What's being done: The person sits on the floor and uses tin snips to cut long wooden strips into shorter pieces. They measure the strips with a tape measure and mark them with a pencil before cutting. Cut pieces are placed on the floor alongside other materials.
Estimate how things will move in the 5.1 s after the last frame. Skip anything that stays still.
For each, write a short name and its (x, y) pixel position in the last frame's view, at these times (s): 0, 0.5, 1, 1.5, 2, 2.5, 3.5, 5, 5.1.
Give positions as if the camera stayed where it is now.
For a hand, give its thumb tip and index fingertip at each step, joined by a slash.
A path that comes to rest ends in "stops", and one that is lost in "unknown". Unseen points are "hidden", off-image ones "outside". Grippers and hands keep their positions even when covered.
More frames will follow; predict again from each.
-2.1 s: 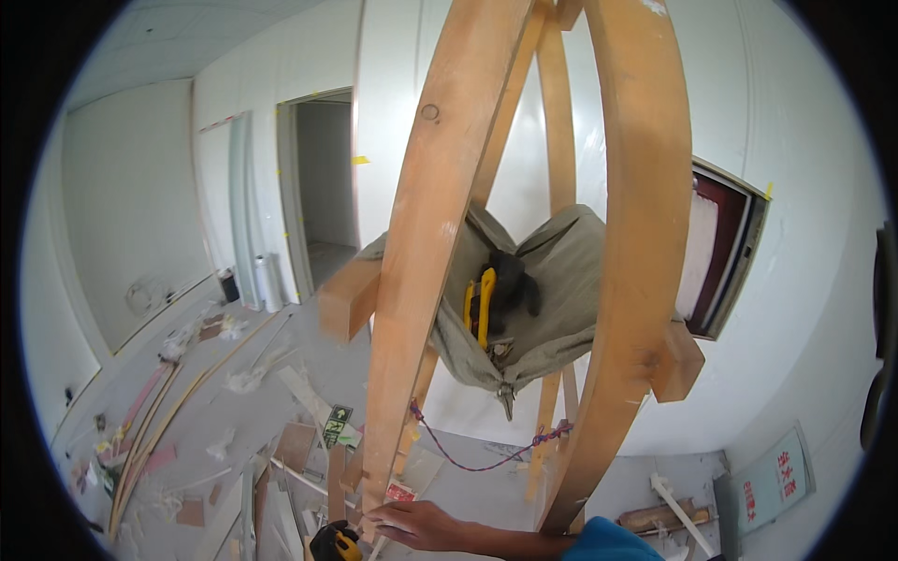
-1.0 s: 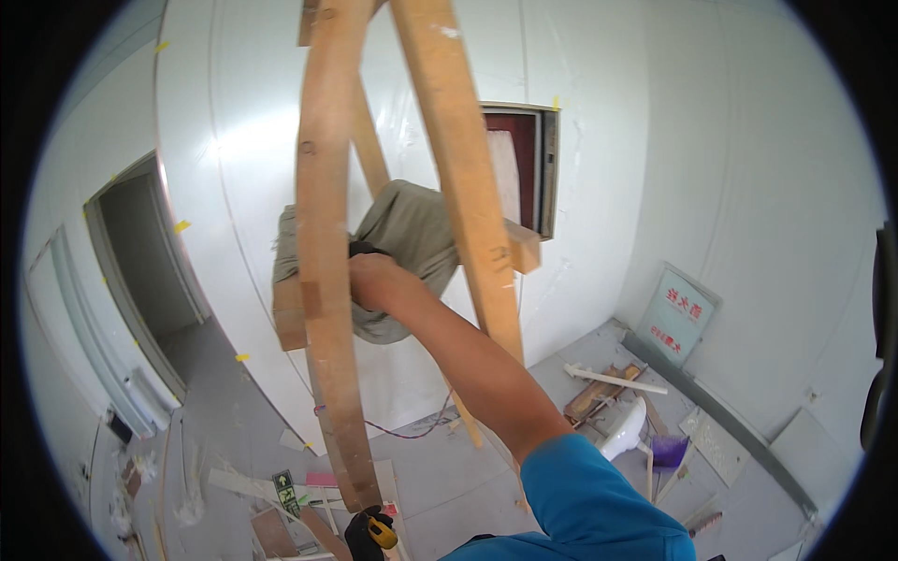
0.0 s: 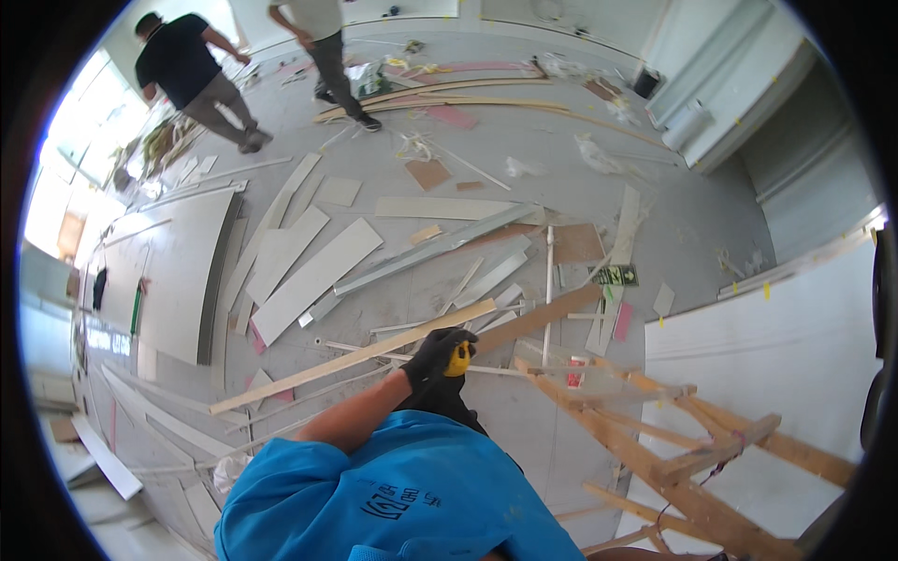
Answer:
yellow tape measure: (457, 359) (354, 311) (270, 219) (274, 228) (251, 204) (209, 180) (146, 183) (124, 187) (119, 189)
yellow utility knife: (759, 443) (505, 195) (327, 99) (265, 61) (204, 16) (175, 35) (158, 117) (103, 186) (109, 189)
left hand: (460, 333)/(471, 341) (345, 290)/(356, 293) (261, 207)/(272, 208) (270, 222)/(271, 228) (245, 201)/(248, 204) (204, 180)/(207, 182) (142, 187)/(145, 185) (122, 190)/(125, 188) (116, 192)/(118, 192)
right hand: outside (503, 194)/(498, 207) (321, 100)/(324, 110) (261, 61)/(263, 68) (208, 9)/(201, 15) (178, 28)/(174, 34) (157, 119)/(159, 121) (106, 184)/(107, 186) (112, 185)/(112, 188)

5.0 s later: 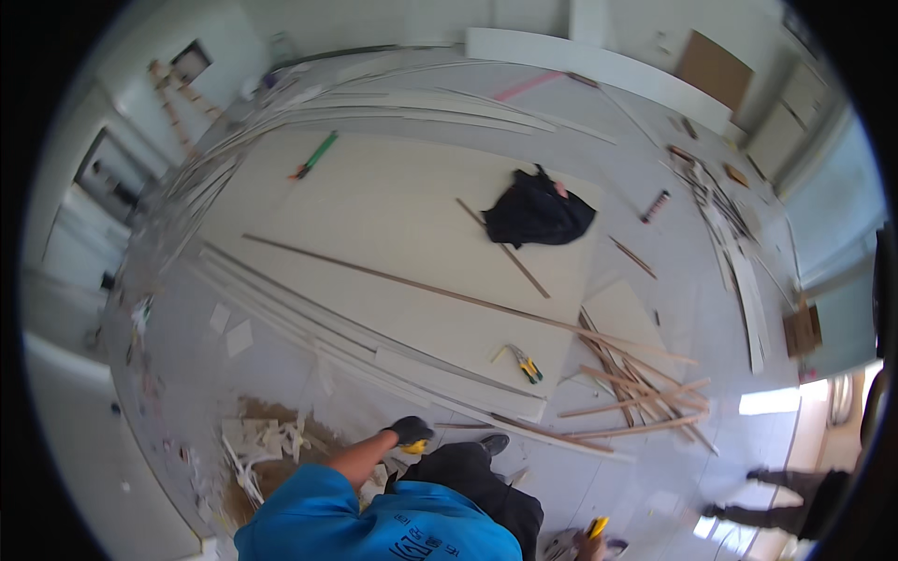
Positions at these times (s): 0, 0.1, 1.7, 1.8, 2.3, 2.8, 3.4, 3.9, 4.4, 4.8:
yellow tape measure: (414, 446) (455, 463) (512, 397) (516, 392) (531, 396) (542, 411) hidden hidden hidden hidden
yellow utility knife: (596, 530) (586, 520) (571, 394) (571, 390) (583, 384) stops
copper-brown trim strip: (634, 401) (634, 401) (634, 401) (634, 401) (631, 400) (625, 409) (576, 405) (544, 367) (502, 361) (486, 365)
left hand: (426, 440)/(417, 443) (475, 459)/(469, 458) (488, 393)/(487, 399) (491, 384)/(490, 389) (503, 378)/(501, 383) (533, 416)/(532, 404) (491, 397)/(491, 389) (435, 356)/(421, 340) (475, 358)/(475, 344) (447, 354)/(447, 346)
right hand: (581, 532)/(588, 530) (574, 533)/(581, 525) (568, 404)/(573, 399) (569, 395)/(576, 389) (614, 400)/(621, 405) (608, 410)/(607, 407) (625, 411)/(617, 407) (603, 365)/(596, 366) (540, 365)/(533, 363) (521, 375)/(520, 378)

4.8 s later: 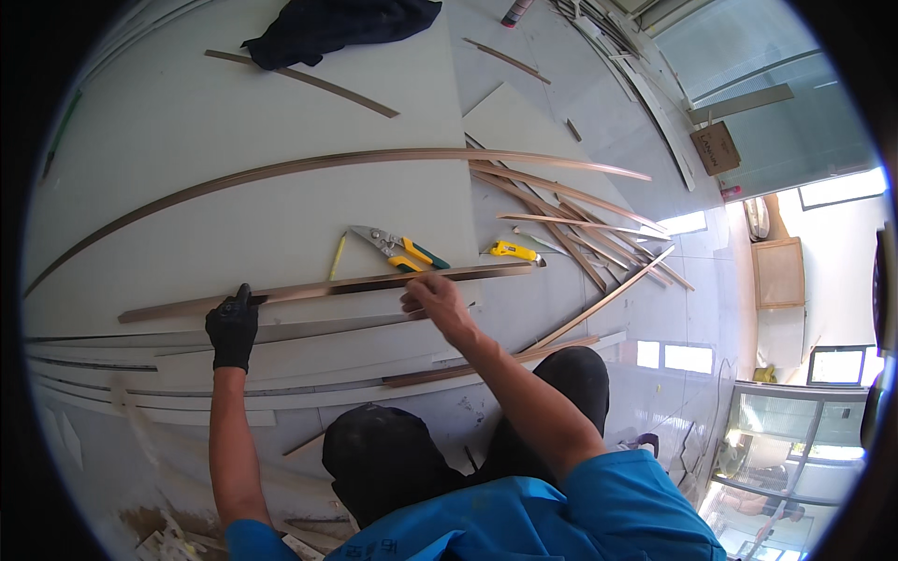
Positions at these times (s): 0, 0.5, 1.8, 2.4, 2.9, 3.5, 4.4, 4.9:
copper-brown trim strip: (331, 288) (314, 311) (314, 311) (314, 311) (318, 317) (357, 281) (354, 308) (321, 281)
tin snips with yellow-green handles: (398, 250) (401, 242) (569, 261) (609, 272) (621, 288) (550, 320) stops
left hand: (255, 301)/(247, 285) (245, 278)/(225, 246) (550, 269)/(549, 263) (593, 250)/(586, 250) (480, 314)/(482, 291) (516, 270)/(510, 254) (531, 282)/(513, 257) (508, 283)/(502, 253)
right hand: (409, 279)/(408, 286) (401, 260)/(416, 231) (573, 270)/(579, 266) (595, 292)/(570, 265) (615, 295)/(600, 266) (543, 341)/(542, 313) stops

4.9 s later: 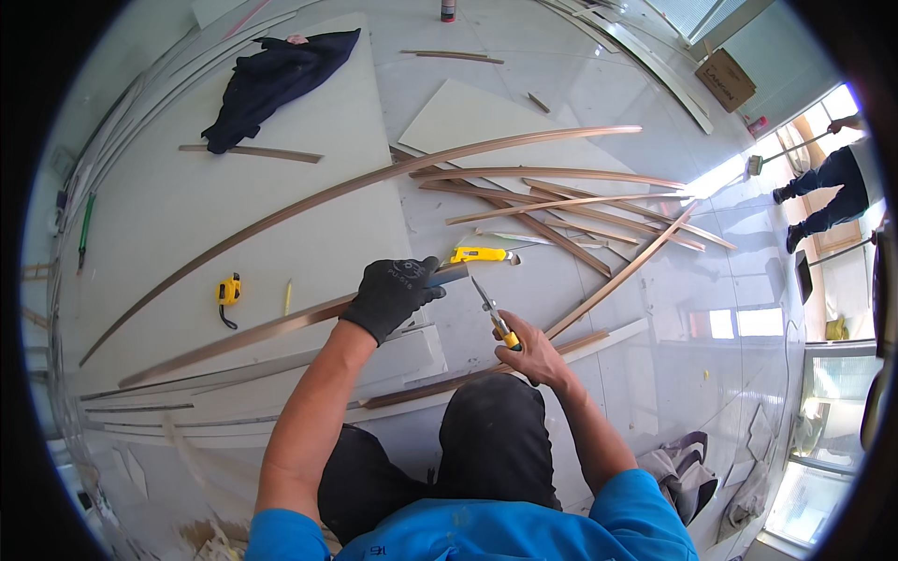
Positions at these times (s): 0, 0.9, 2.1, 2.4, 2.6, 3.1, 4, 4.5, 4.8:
copper-brown trim strip: (295, 321) (278, 290) (291, 332) (291, 334) (295, 340) (292, 346) (238, 391) (258, 387) (263, 377)
tin snips with yellow-green handles: (502, 327) (499, 326) (484, 315) (482, 315) (478, 313) (471, 310) (463, 292) (425, 303) (423, 308)
left hand: (439, 296)/(428, 265) (426, 291)/(423, 261) (436, 281)/(422, 256) (439, 281)/(423, 255) (440, 279)/(423, 254) (436, 277)/(419, 251) (418, 262)/(393, 239) (371, 278)/(351, 259) (375, 282)/(352, 256)
right hand: (500, 350)/(498, 314) (499, 348)/(490, 319) (479, 335)/(478, 306) (476, 334)/(475, 307) (473, 331)/(472, 307) (465, 326)/(468, 310) (447, 309)/(445, 288) (418, 324)/(422, 297) (418, 326)/(423, 306)

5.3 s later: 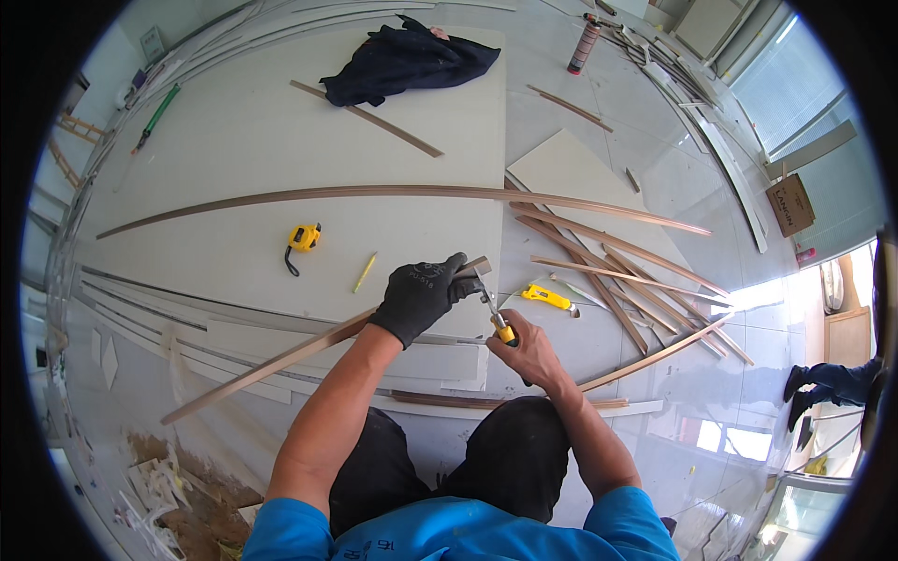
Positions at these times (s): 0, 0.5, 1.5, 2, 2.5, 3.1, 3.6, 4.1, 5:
copper-brown trim strip: (331, 337) (335, 339) (336, 340) (339, 339) (340, 336) (324, 334) (313, 327) (375, 358) (264, 295)
tin snips with yellow-green handles: (501, 325) (501, 326) (503, 329) (505, 329) (505, 328) (504, 325) (502, 311) (546, 276) (545, 286)
left hand: (473, 287)/(456, 258) (474, 288)/(459, 261) (477, 292)/(462, 261) (478, 293)/(463, 263) (478, 292)/(462, 260) (470, 293)/(456, 264) (469, 276)/(442, 268) (491, 322)/(473, 281) (431, 320)/(428, 285)
right hand: (492, 341)/(499, 322) (492, 342)/(499, 321) (498, 341)/(503, 327) (500, 341)/(505, 329) (499, 337)/(507, 328) (500, 335)/(506, 322) (497, 329)/(510, 325) (547, 273)/(528, 269) (539, 303)/(504, 268)

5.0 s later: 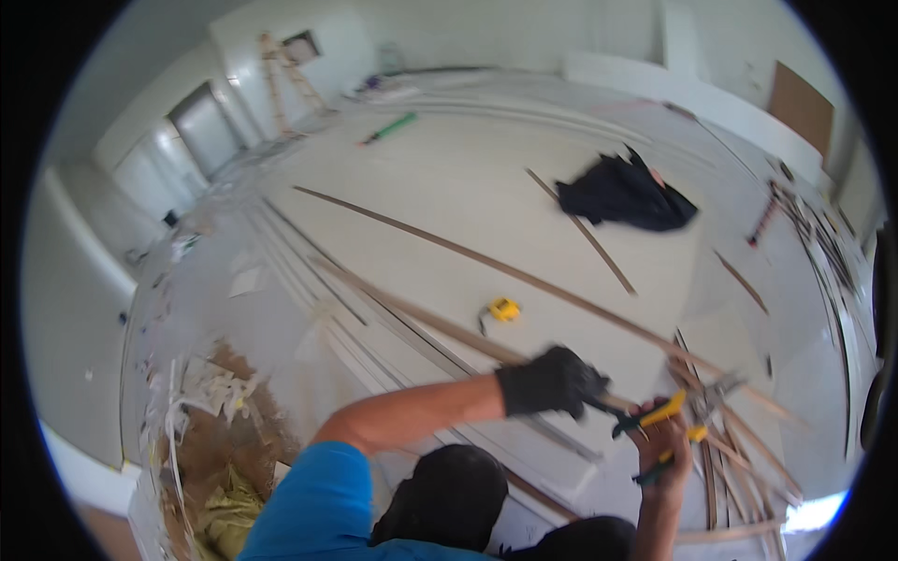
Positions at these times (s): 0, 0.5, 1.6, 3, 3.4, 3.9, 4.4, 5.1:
copper-brown trim strip: (470, 338) (507, 334) (504, 280) (537, 267) stops
tin snips with yellow-green handles: (676, 418) (591, 413) (534, 466) (541, 457) stops
left hand: (583, 417)/(596, 390) (548, 394)/(566, 387) (512, 319)/(526, 324) (545, 313)/(554, 318) (545, 311)/(555, 316) (545, 310)/(554, 315) (548, 311)/(542, 323) (550, 315)/(559, 320)
right hand: (668, 428)/(653, 397) (575, 419)/(566, 409) (520, 485)/(534, 487) (525, 472)/(539, 474) stops

